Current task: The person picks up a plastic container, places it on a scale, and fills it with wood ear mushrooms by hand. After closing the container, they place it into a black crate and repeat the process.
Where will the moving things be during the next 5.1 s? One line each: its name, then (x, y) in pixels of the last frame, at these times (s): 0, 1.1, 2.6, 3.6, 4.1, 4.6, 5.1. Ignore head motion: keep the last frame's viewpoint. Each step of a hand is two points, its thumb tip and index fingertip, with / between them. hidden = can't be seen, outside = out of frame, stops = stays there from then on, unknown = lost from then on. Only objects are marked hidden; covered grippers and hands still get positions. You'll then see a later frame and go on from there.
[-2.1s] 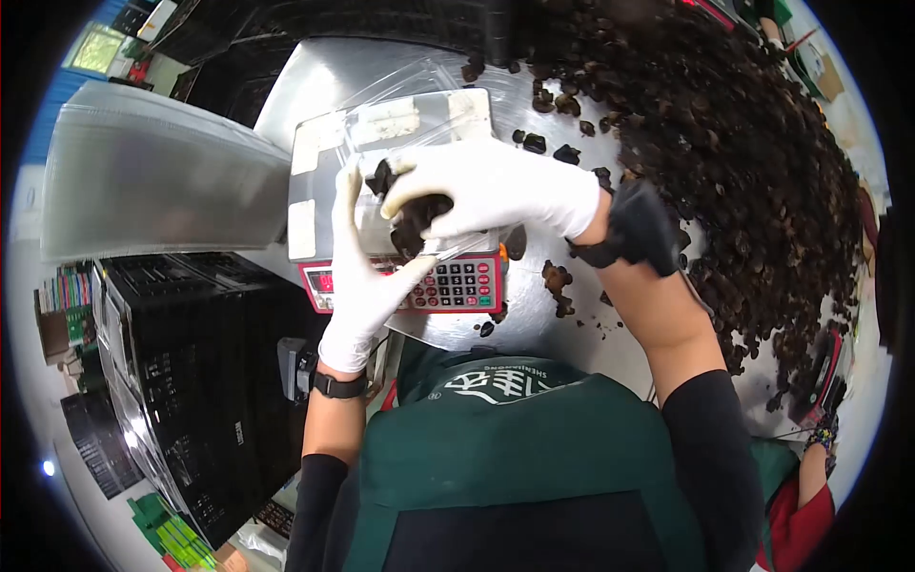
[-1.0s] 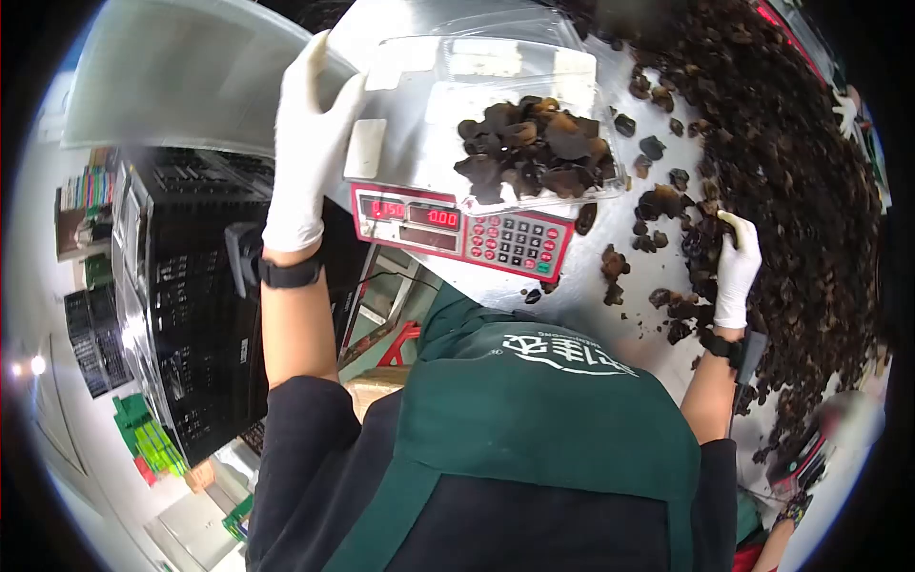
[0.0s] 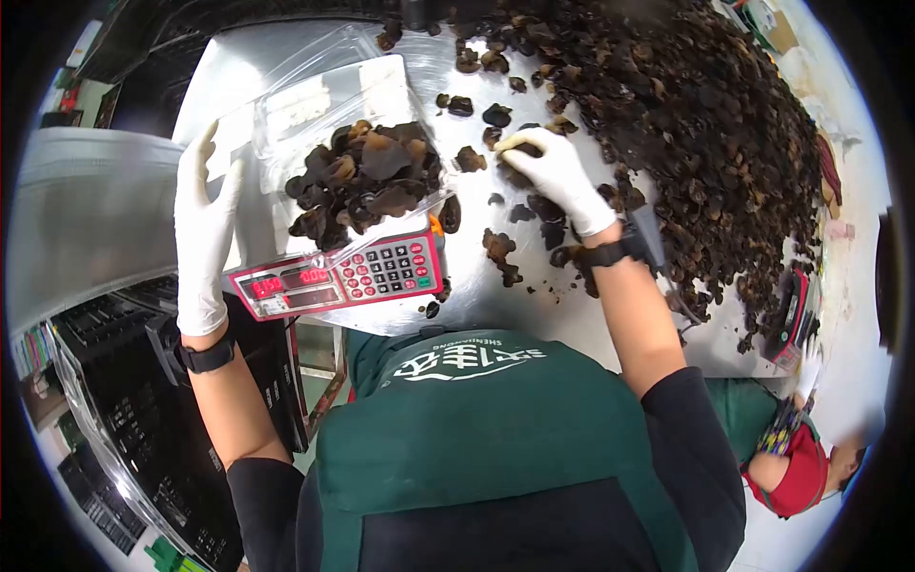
clear plastic clamshell container: (357, 172) (376, 159) (379, 168) (153, 459) (177, 548) stops
wood ear mushroom piece: (523, 152) (455, 103) hidden (342, 420) (420, 298) (437, 276) (445, 265)
left hand: (238, 161)/(214, 125) (256, 105)/(225, 86) (321, 262)/(298, 214) (173, 536)/(140, 514) outside/(189, 569) (183, 553)/(181, 554) (194, 567)/outside
right hand: (509, 157)/(502, 149) (427, 57)/(401, 62) (457, 195)/(485, 217) (273, 396)/(281, 383) (356, 259)/(359, 278) (380, 241)/(380, 260) (393, 231)/(390, 249)

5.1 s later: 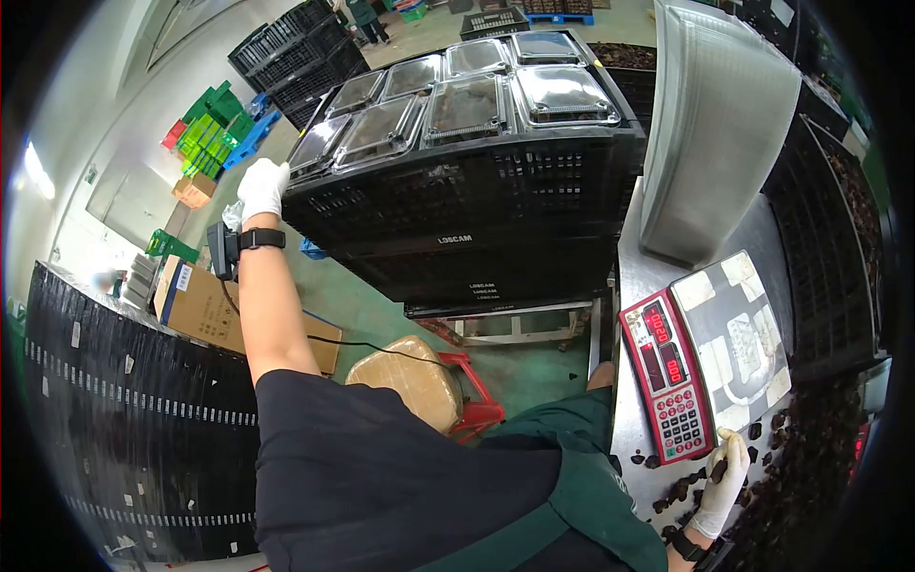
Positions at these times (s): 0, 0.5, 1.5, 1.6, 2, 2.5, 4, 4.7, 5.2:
clear plastic clamshell container: (317, 146) (319, 146) (294, 138) (292, 138) (290, 138) (307, 141) hidden hidden hidden
clear plastic clamshell container: hidden hidden hidden hidden hidden hidden (823, 198) (752, 407) (745, 402)
handful of wood ear mushrooms: hidden hidden hidden hidden hidden hidden hidden outside (732, 542)
left hand: (287, 159)/(273, 170) (289, 183)/(274, 155) (286, 147)/(276, 133) (285, 147)/(275, 132) (284, 145)/(275, 131) (285, 155)/(277, 139) (759, 170)/(764, 167) (708, 419)/(732, 414) (729, 366)/(749, 359)
right hand: (738, 435)/(721, 434) (761, 476)/(765, 472) (325, 131)/(317, 114) (319, 129)/(311, 110) (322, 125)/(316, 118) (325, 132)/(318, 110) outside outside (765, 539)/(764, 530)

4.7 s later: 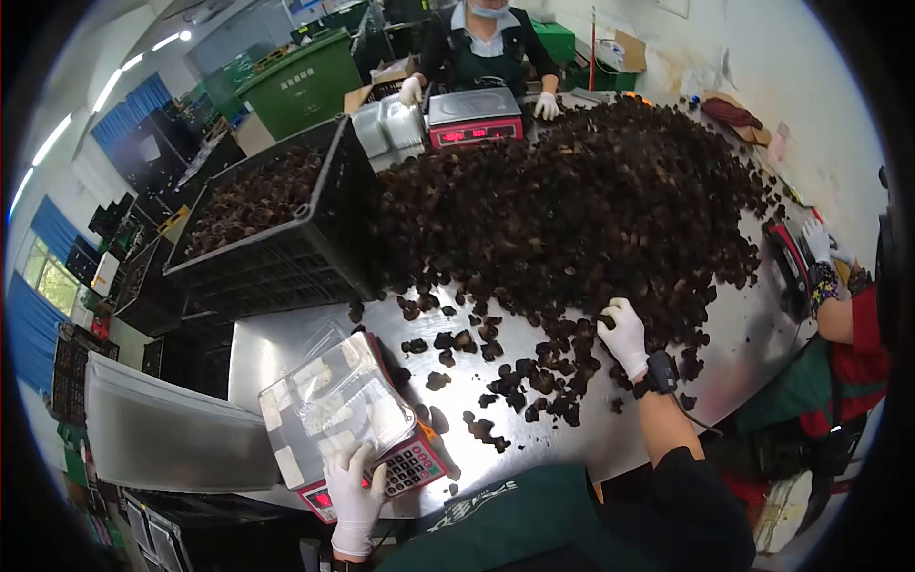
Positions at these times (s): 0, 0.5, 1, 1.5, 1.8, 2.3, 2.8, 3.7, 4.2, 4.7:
handful of wood ear mushrooms: (606, 320) (530, 335) (333, 427) (363, 421) (363, 421) (363, 421) (363, 421) hidden hidden hidden
handful of wood ear mushrooms: hidden hidden hidden hidden (575, 322) (550, 299) (498, 326) (368, 415) hidden hidden
left hand: (378, 468)/(365, 449) (330, 451)/(319, 431) (337, 450)/(307, 429) (335, 450)/(317, 425) (336, 450)/(320, 424) (336, 449)/(323, 426) (338, 451)/(325, 423) (349, 444)/(331, 420) stops
right hand: (602, 322)/(605, 315) (512, 308)/(502, 314) (333, 445)/(333, 422) (572, 373)/(576, 347) (567, 324)/(568, 316) (540, 300)/(543, 294) (473, 318)/(471, 316) (552, 333)/(544, 328) (469, 354)/(458, 321) (466, 336)/(463, 322)

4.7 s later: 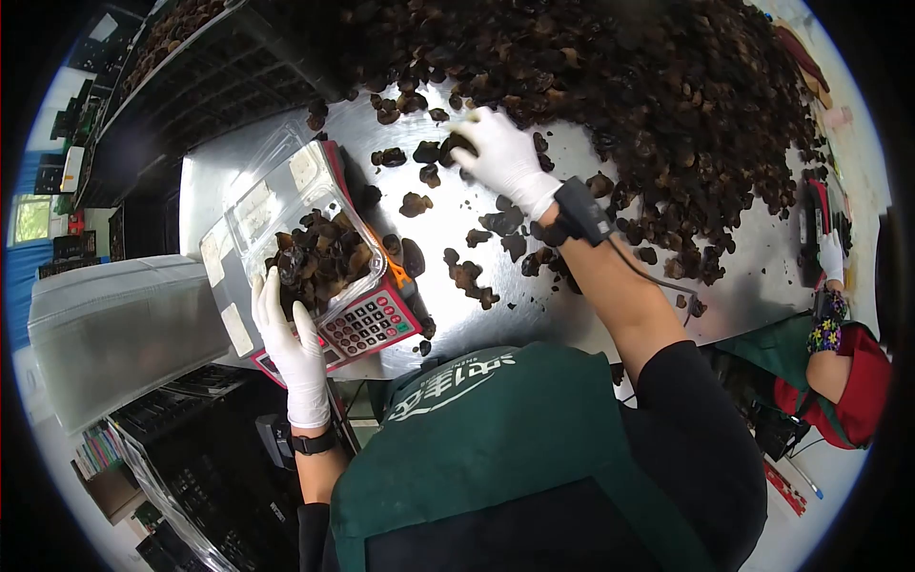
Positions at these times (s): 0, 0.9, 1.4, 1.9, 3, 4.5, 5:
clear plastic clamshell container: (323, 262) (323, 262) (323, 262) (323, 262) (323, 262) (323, 262) (333, 240)
handful of wood ear mushrooms: (456, 147) (286, 261) (303, 257) hidden hidden hidden hidden
wood ear mushroom piece: hidden hidden hidden hidden (424, 268) (393, 330) (392, 264)
left hand: (295, 306)/(271, 270) (283, 323)/(241, 276) (178, 288)/(160, 269) (227, 217)/(196, 203) (206, 295)/(204, 279) (384, 342)/(383, 334) (232, 222)/(209, 215)
right hand: (461, 152)/(459, 133) (282, 309)/(262, 269) (459, 193)/(448, 183) (413, 245)/(398, 228) (411, 268)/(400, 251) (396, 344)/(358, 309) (369, 268)/(360, 272)

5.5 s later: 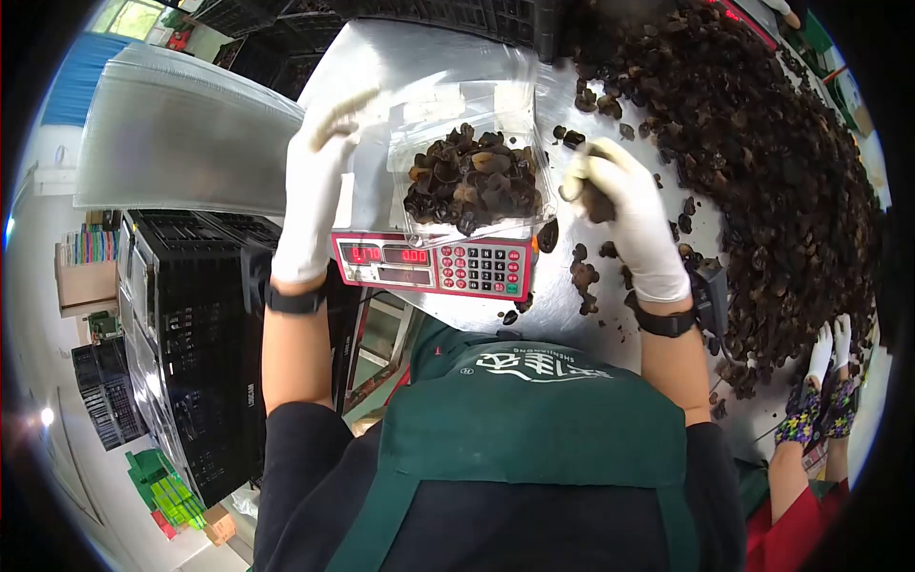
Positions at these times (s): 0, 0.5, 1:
wood ear mushroom piece: (596, 200) (577, 206) (581, 225)
left hand: (354, 140)/(371, 99) (411, 228)/(391, 173) (404, 222)/(398, 182)
right hand: (582, 171)/(572, 175) (546, 192)/(559, 218) (561, 180)/(553, 221)

